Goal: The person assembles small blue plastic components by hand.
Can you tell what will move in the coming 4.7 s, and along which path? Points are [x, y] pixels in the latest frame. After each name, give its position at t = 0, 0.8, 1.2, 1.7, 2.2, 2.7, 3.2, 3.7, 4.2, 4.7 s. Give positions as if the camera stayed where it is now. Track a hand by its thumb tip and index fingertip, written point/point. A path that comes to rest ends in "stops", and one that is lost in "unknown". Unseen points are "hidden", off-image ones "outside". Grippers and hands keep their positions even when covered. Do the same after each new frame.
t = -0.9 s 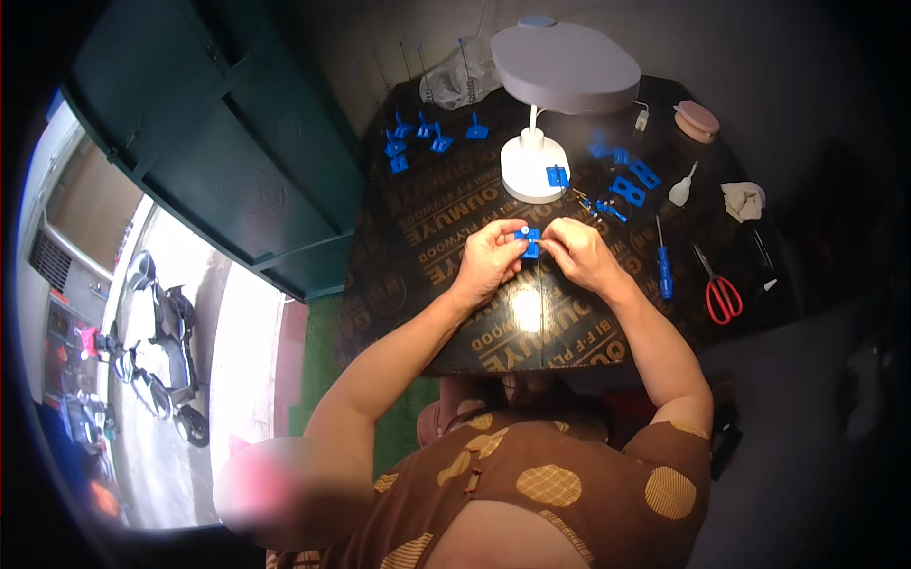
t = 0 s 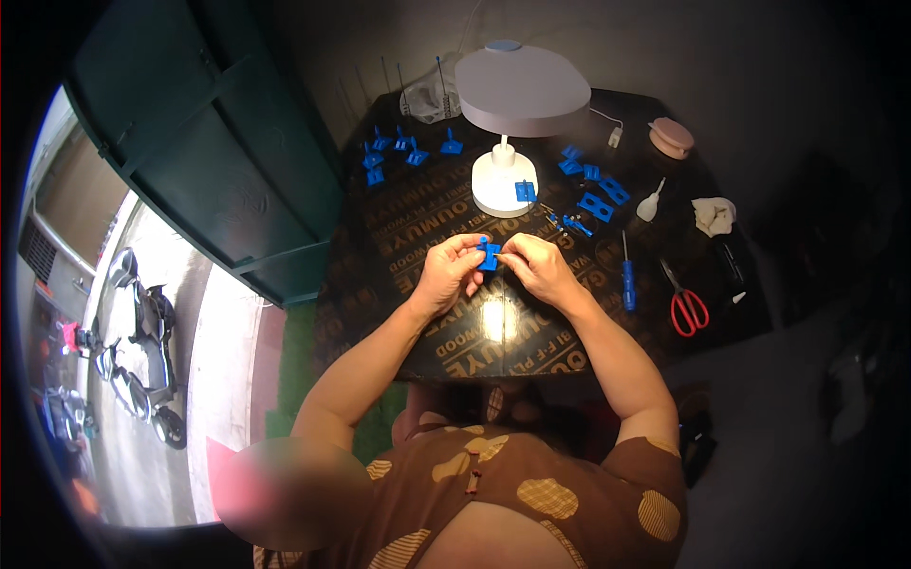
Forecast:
right hand: [503, 257]/[509, 255] [509, 244]/[515, 246] stops

